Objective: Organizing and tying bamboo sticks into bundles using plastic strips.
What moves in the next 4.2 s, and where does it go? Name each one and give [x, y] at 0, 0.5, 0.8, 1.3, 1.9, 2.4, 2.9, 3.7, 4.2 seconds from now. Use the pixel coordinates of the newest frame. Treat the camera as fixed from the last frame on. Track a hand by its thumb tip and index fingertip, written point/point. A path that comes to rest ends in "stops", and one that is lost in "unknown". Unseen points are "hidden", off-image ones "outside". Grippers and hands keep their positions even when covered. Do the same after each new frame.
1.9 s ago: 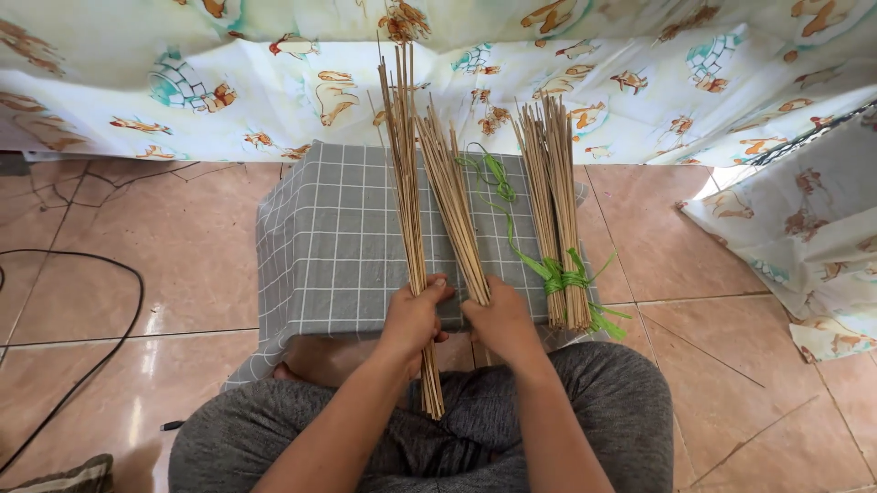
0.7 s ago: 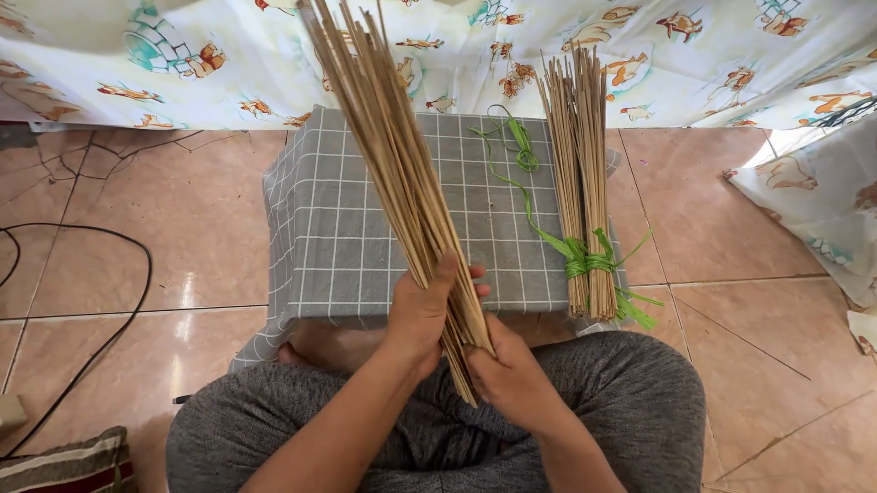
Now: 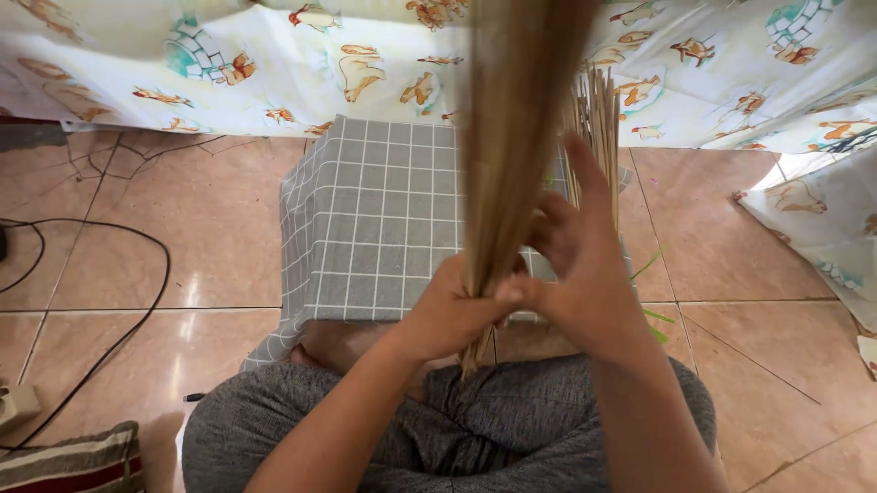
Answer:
bundle of bamboo sticks: [507, 164] [612, 132] [590, 137] [572, 142] [569, 142] [583, 143] [582, 143] [572, 134] [585, 141]
left hand: [522, 296]/[519, 292] [523, 267]/[518, 219] [522, 269]/[513, 207] [502, 264]/[489, 256] [497, 257]/[489, 242] [513, 263]/[502, 235] [505, 256]/[497, 233] [515, 251]/[499, 211] [514, 270]/[520, 263]
right hand: [501, 301]/[568, 139] [491, 207]/[495, 192] [484, 215]/[509, 154] [463, 228]/[492, 162] [458, 220]/[488, 167] [479, 197]/[488, 172] [476, 191]/[496, 177] [462, 201]/[472, 211] [488, 190]/[503, 165]

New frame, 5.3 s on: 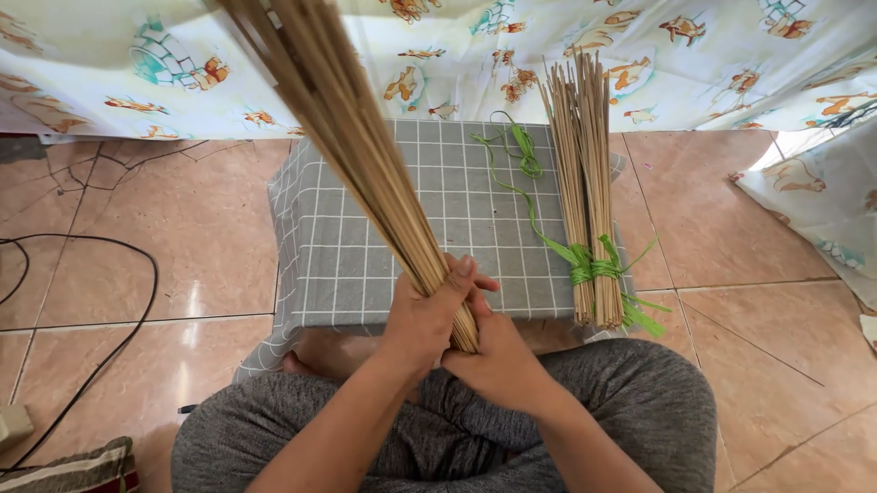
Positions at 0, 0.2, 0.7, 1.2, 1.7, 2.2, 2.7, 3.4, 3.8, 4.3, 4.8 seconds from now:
bundle of bamboo sticks: [370, 171] [345, 187] [370, 189] [376, 190] [340, 263] [275, 333] [283, 337] [332, 330] [337, 325] [351, 328] [375, 328]
green plastic strip: [525, 162] [525, 162] [525, 162] [525, 162] [525, 162] [525, 162] [501, 146] [499, 214] [493, 247] [495, 296] [492, 305]
left hand: [470, 266]/[469, 288] [456, 250]/[460, 280] [448, 243]/[451, 277] [471, 253]/[471, 285] [464, 341]/[496, 267] [404, 305]/[406, 301] [409, 314]/[408, 312] [429, 321]/[426, 316] [431, 319]/[433, 309] [441, 323]/[467, 263] [466, 320]/[492, 242]
right hand: [445, 356]/[440, 300] [450, 350]/[445, 346] [449, 357]/[428, 333] [437, 334]/[435, 326] [485, 340]/[497, 331] [548, 250]/[540, 229] [512, 202]/[506, 171] [511, 244]/[502, 233] [499, 275]/[490, 265] [512, 310]/[517, 297] [523, 309]/[515, 297]

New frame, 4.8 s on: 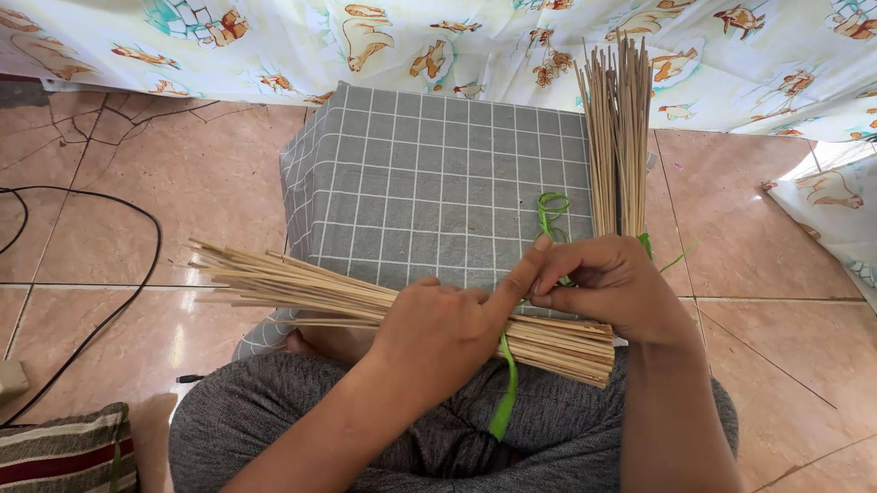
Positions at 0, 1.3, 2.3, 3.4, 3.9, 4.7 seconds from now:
bundle of bamboo sticks: [397, 311] [414, 314] [270, 295] [303, 372] [251, 341] [250, 330]
green plastic strip: [526, 299] [518, 313] [550, 345] [556, 407] [494, 318] [484, 304]
left hand: [492, 311]/[533, 232] [514, 317]/[554, 236] [493, 322]/[504, 273] [510, 387]/[496, 389] [453, 297]/[438, 302] [448, 294]/[441, 304]
right hand: [552, 305]/[547, 292] [551, 294]/[551, 278] [586, 300]/[575, 278] [563, 335]/[547, 332] outside [462, 468]/[460, 450]

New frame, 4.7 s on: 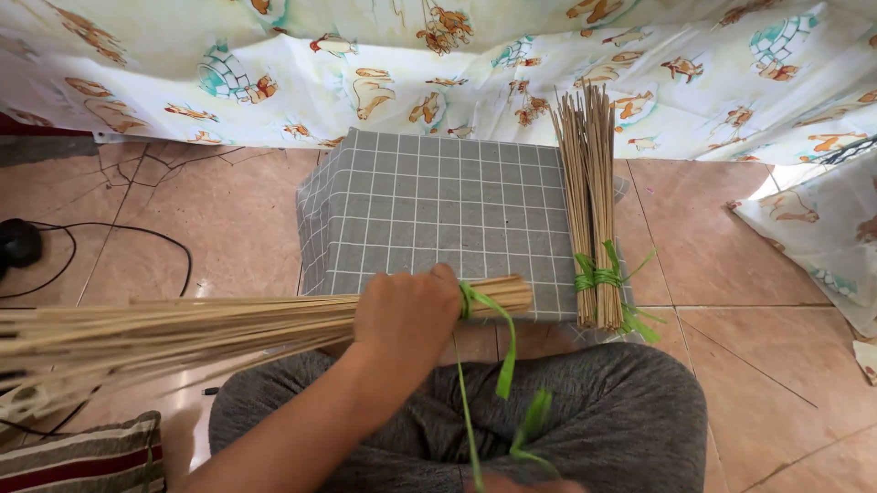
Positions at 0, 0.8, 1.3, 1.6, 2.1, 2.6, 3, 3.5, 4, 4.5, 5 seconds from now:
bundle of bamboo sticks: [267, 326] [275, 339] [328, 389] [289, 354] [335, 368] [300, 349] [315, 367] [367, 381] [460, 433] [461, 373] [446, 371]
green plastic strip: [467, 301] [467, 308] [529, 395] [479, 315] [537, 390] [495, 327] [538, 388] [503, 353] [519, 332] [499, 279] [488, 278]
left hand: [433, 290]/[428, 297] [431, 295]/[426, 298] [492, 370]/[480, 374] [447, 308]/[434, 303] [506, 362]/[492, 365] [463, 311]/[455, 313] [504, 363]/[489, 357] [497, 364]/[478, 325] [519, 339]/[504, 311] [491, 276]/[494, 267] [485, 275]/[486, 275]
right hand: [457, 450]/[455, 437] [504, 491]/[493, 464] [522, 309]/[505, 305] [498, 460]/[486, 445] [568, 291]/[563, 283] [538, 459]/[533, 436] [587, 333]/[590, 325] [523, 401]/[509, 397] [540, 357]/[538, 357] [503, 286]/[498, 282] [498, 280]/[500, 267]

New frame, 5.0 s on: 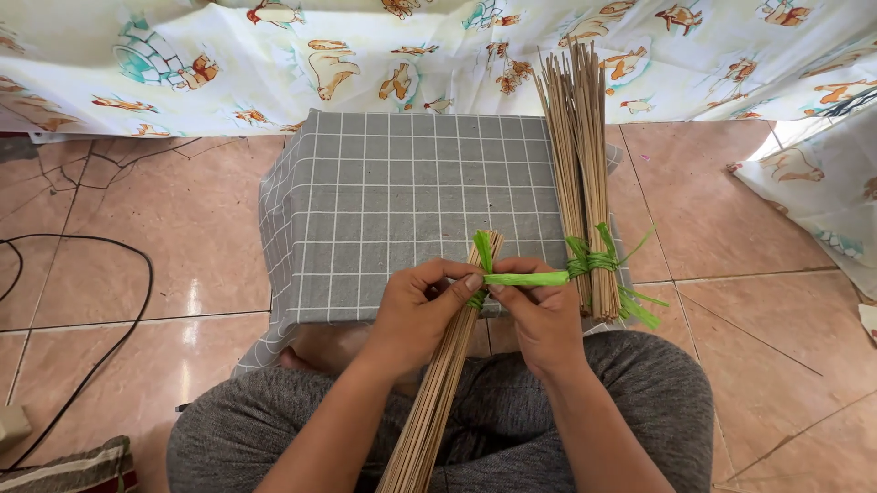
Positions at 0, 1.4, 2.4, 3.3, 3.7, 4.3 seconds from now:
bundle of bamboo sticks: [438, 390] [440, 390] [432, 389] [493, 378] [631, 268] [563, 205]
green plastic strip: [484, 282] [483, 280] [468, 303] [540, 277] [559, 301] [585, 333]
left hand: [479, 280]/[481, 279] [483, 299]/[473, 305] [448, 279]/[457, 282] [462, 285]/[471, 257] [332, 233]/[345, 223] [376, 247]/[386, 236]
right hand: [494, 283]/[496, 268] [506, 274]/[513, 230] [516, 320]/[514, 334] [517, 349]/[503, 328] [751, 378]/[773, 354] [566, 266]/[566, 217]

